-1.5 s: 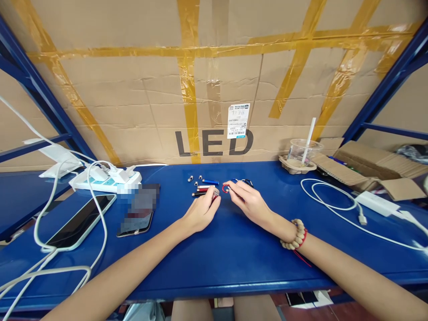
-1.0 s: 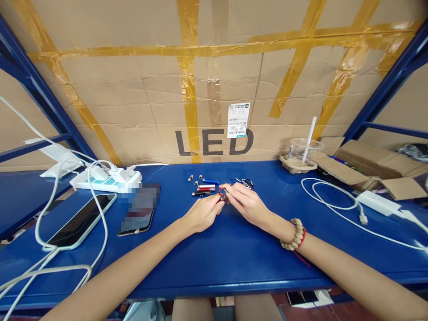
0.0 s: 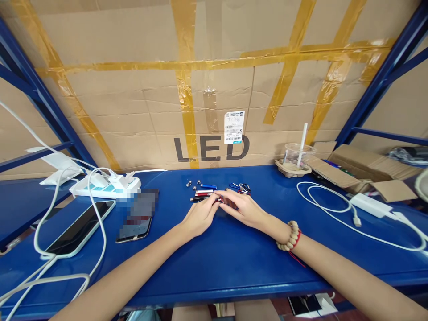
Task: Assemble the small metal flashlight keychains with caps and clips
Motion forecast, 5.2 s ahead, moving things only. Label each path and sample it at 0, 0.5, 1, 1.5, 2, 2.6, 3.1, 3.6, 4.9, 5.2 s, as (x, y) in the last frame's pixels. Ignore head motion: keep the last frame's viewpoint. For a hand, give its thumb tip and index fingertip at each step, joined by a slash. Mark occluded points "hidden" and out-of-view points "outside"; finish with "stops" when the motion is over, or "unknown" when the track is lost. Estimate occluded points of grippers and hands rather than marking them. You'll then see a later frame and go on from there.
red flashlight keychain with clip: (219, 201) (215, 206) (228, 185) (250, 178) (249, 182) stops
black flashlight body: (198, 199) (198, 199) (198, 199) (198, 199) (208, 197) (208, 199) (209, 203) (208, 205) (218, 205) (218, 204)
left hand: (218, 202)/(222, 200) (221, 207)/(217, 199) (212, 202)/(213, 194) (206, 199)/(205, 195) (212, 198)/(213, 198) (212, 198)/(213, 196) (215, 203)/(216, 201) (216, 202)/(216, 204) (221, 206)/(221, 206) (220, 206)/(221, 205)
right hand: (223, 204)/(215, 192) (221, 202)/(215, 199) (237, 182)/(234, 183) (258, 178)/(255, 176) (259, 184)/(256, 184) (232, 198)/(227, 194) (228, 201)/(223, 198) (227, 202)/(224, 201) (225, 208)/(222, 206) (225, 207)/(221, 206)

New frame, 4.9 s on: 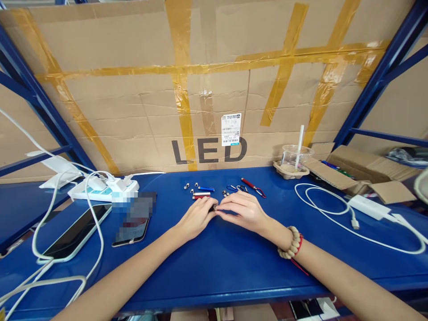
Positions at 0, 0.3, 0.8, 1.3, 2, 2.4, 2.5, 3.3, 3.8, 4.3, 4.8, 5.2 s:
black flashlight body: (213, 208) (213, 208) (213, 208) (209, 205) (208, 209) (206, 209) (205, 208) (204, 206) (206, 203) (202, 202) (198, 201) (195, 200)
left hand: (217, 209)/(218, 209) (216, 208)/(217, 208) (217, 209)/(218, 208) (215, 204)/(214, 204) (213, 205)/(211, 213) (214, 203)/(212, 210) (213, 202)/(211, 210) (209, 201)/(209, 204) (210, 204)/(210, 202) (210, 207)/(210, 200) (210, 207)/(209, 201) (203, 200)/(199, 199)
right hand: (220, 211)/(218, 209) (220, 210)/(217, 209) (219, 210)/(217, 210) (227, 196)/(225, 190) (225, 201)/(223, 198) (220, 207)/(218, 206) (220, 208)/(217, 207) (225, 208)/(216, 209) (217, 205)/(210, 207) (214, 208)/(206, 204) (215, 207)/(206, 198) (230, 190)/(225, 188)

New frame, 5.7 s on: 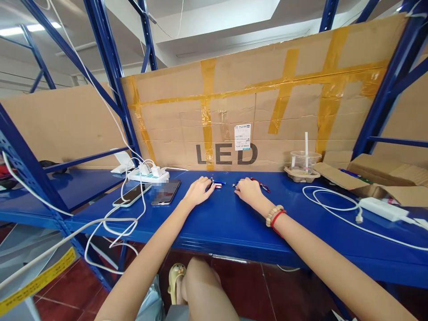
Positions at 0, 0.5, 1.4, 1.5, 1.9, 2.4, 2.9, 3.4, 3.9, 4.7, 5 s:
black flashlight body: (209, 186) (211, 188) (214, 192) stops
left hand: (215, 185)/(211, 189) (221, 191)/(222, 188) (219, 191)/(219, 189) (219, 192)/(218, 191) (220, 194)/(218, 195) (218, 192)/(215, 193) stops
right hand: (237, 191)/(239, 193) (227, 193)/(227, 195) (240, 183)/(238, 177) (237, 189)/(235, 180) (233, 191)/(231, 189) (233, 190)/(229, 190) (225, 195)/(220, 192) (222, 199)/(223, 197) (220, 200)/(220, 198) stops

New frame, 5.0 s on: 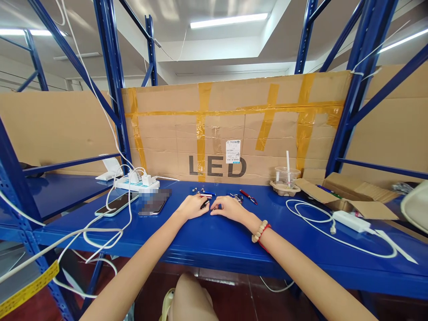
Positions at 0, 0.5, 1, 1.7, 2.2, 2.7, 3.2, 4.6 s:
left hand: (208, 203)/(206, 204) (208, 203)/(205, 204) (208, 204)/(206, 202) (209, 202)/(209, 197) stops
right hand: (211, 213)/(211, 211) (212, 212)/(210, 210) (214, 202)/(211, 200) stops

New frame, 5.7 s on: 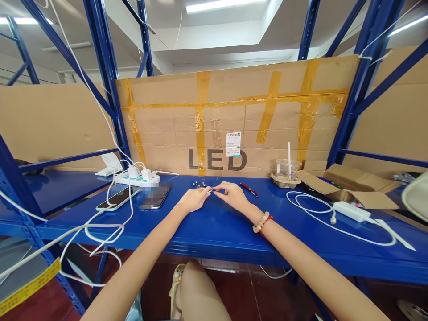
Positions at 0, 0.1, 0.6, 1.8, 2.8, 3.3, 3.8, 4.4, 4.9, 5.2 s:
right hand: (215, 192)/(213, 191) (215, 192)/(213, 191) (215, 192)/(213, 190) (215, 193)/(212, 191) (215, 193)/(212, 192) (214, 194)/(213, 193) (213, 196)/(214, 196) (214, 194)/(213, 196) (214, 197)/(216, 199) (213, 200)/(217, 201)

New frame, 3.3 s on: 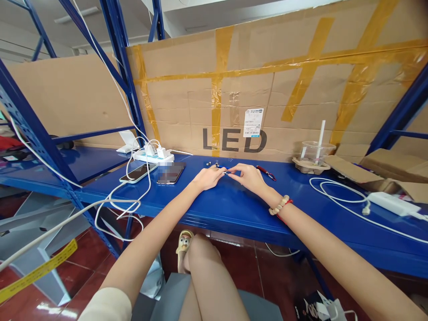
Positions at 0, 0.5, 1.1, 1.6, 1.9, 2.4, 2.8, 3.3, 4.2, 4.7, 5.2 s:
right hand: (229, 174)/(228, 172) (228, 175)/(229, 176) (229, 173)/(228, 176) (229, 176)/(231, 179) (228, 179)/(232, 180) (228, 174)/(229, 176) (229, 171)/(229, 175) (229, 170)/(228, 168) (230, 169)/(229, 171) stops

